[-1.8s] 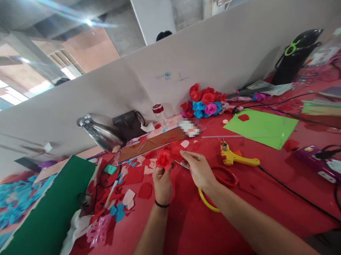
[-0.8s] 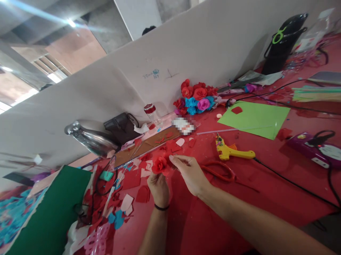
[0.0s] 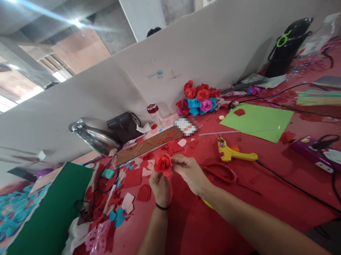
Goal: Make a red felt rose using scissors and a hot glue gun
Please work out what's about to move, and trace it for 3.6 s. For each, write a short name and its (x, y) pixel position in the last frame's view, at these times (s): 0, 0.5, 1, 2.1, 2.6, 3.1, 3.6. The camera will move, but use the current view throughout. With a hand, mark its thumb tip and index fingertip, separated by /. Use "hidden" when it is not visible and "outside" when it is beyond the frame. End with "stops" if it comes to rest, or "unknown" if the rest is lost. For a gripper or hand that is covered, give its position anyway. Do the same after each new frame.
red felt rose: (164, 164) (163, 162) (165, 160) (164, 166) (163, 163) (164, 164) (162, 155)
left hand: (168, 168)/(166, 163) (167, 168)/(167, 166) (168, 168)/(169, 166) (168, 170)/(169, 173) (167, 170)/(168, 169) (169, 168)/(168, 166) (166, 165)/(165, 165)
right hand: (169, 167)/(164, 164) (166, 167)/(164, 168) (168, 164)/(166, 167) (165, 172)/(165, 172) (167, 172)/(167, 171) (172, 158)/(170, 161) (172, 158)/(171, 159)

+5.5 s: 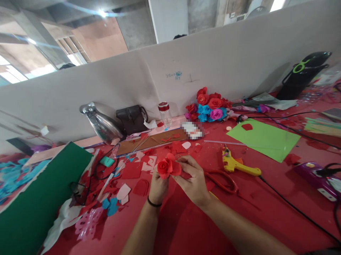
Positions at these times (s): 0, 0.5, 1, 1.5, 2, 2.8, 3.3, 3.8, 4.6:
red felt rose: (167, 166) (169, 164) (167, 159) (168, 160) (170, 161) (170, 160) (162, 156) (162, 154) (160, 153)
right hand: (172, 171)/(169, 166) (172, 171)/(168, 165) (180, 158)/(177, 165) (175, 165)/(177, 169) (184, 158)/(178, 162) (190, 151)/(177, 159) (183, 157)/(177, 160) (178, 160)/(175, 164) (182, 167)/(177, 171)

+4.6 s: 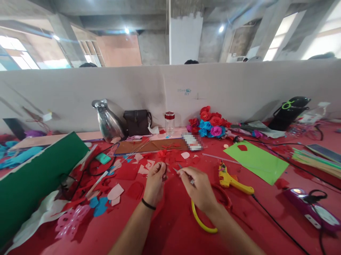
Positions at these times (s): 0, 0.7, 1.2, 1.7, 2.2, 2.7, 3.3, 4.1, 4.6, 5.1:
red felt rose: (163, 157) (163, 158) (168, 158) (175, 158) (176, 159) (175, 159) (174, 158) (165, 158) (171, 160) (171, 160)
yellow hot glue gun: (232, 182) (232, 182) (217, 171) (201, 182) (200, 181) (200, 183) (204, 181) (240, 184) stops
left hand: (167, 163)/(166, 168) (166, 164)/(164, 168) (170, 167)/(166, 170) (178, 170)/(174, 175) (180, 170)/(176, 175) (180, 170)/(176, 176) (177, 169)/(173, 174) (170, 167)/(165, 169) (180, 174)/(174, 174) (180, 172)/(174, 174)
right hand: (182, 173)/(177, 177) (245, 192)/(237, 177) (212, 180)/(211, 179) (201, 191)/(201, 192) (196, 189)/(202, 193) (196, 189)/(202, 194) (208, 186)/(206, 184) (171, 172)/(173, 165) (172, 170)/(173, 169) (174, 168)/(174, 169)

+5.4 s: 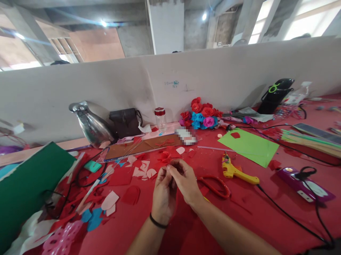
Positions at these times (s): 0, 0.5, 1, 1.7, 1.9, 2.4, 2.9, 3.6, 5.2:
red felt rose: (165, 157) (166, 157) (162, 154) (167, 157) (168, 157) (166, 174) (168, 175) (164, 170) (167, 156)
left hand: (174, 169)/(169, 173) (170, 166)/(168, 174) (166, 164)/(161, 168) (172, 168)/(167, 172) (172, 168)/(169, 172) (174, 176)/(168, 175) (173, 180)/(170, 175) (173, 175)/(172, 172) (170, 167)/(170, 172)
right hand: (169, 168)/(168, 167) (191, 158)/(190, 160) (177, 161)/(174, 159) (172, 167)/(172, 167) (172, 166)/(173, 168) (180, 166)/(174, 168) (178, 166)/(177, 173) (183, 160)/(178, 171) (176, 167)/(171, 165)

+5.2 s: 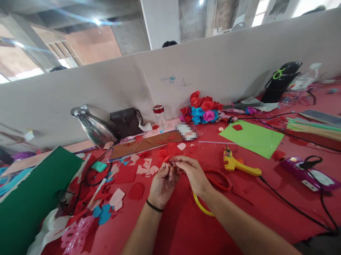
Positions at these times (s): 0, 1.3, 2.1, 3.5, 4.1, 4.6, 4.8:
red felt rose: (167, 154) hidden (170, 168) (167, 168) (171, 171) (170, 170) (167, 167)
right hand: (175, 163)/(170, 162) (184, 153)/(181, 165) (189, 149)/(176, 153) (191, 148)/(178, 151) (190, 148)/(176, 149) (197, 147)/(187, 144) (189, 151)/(183, 154)

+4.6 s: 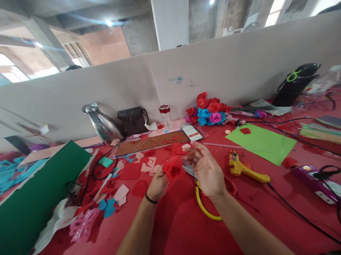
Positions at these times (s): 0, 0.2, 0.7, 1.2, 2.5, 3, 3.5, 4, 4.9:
red felt rose: (174, 169) (172, 166) (165, 160) (163, 160) (163, 169) (154, 162) (158, 165) (164, 166) (167, 164)
scissors with yellow and red handles: (198, 188) (198, 188) (198, 188) (198, 188) (198, 188) (203, 194) (195, 223) (195, 224) (199, 215)
left hand: (177, 172)/(175, 166) (176, 171)/(174, 171) (169, 165)/(167, 162) (166, 164)/(164, 160) (166, 175)/(162, 171) (159, 165)/(154, 163) (165, 169)/(159, 165) (169, 172)/(160, 164) (169, 172)/(165, 168)
right hand: (203, 148)/(193, 145) (194, 152)/(188, 154) (181, 162)/(177, 168) (175, 170)/(174, 172) (210, 194)/(205, 175) (205, 194)/(203, 174) (194, 221)/(185, 195) (198, 210)/(184, 195) (199, 205)/(186, 196)

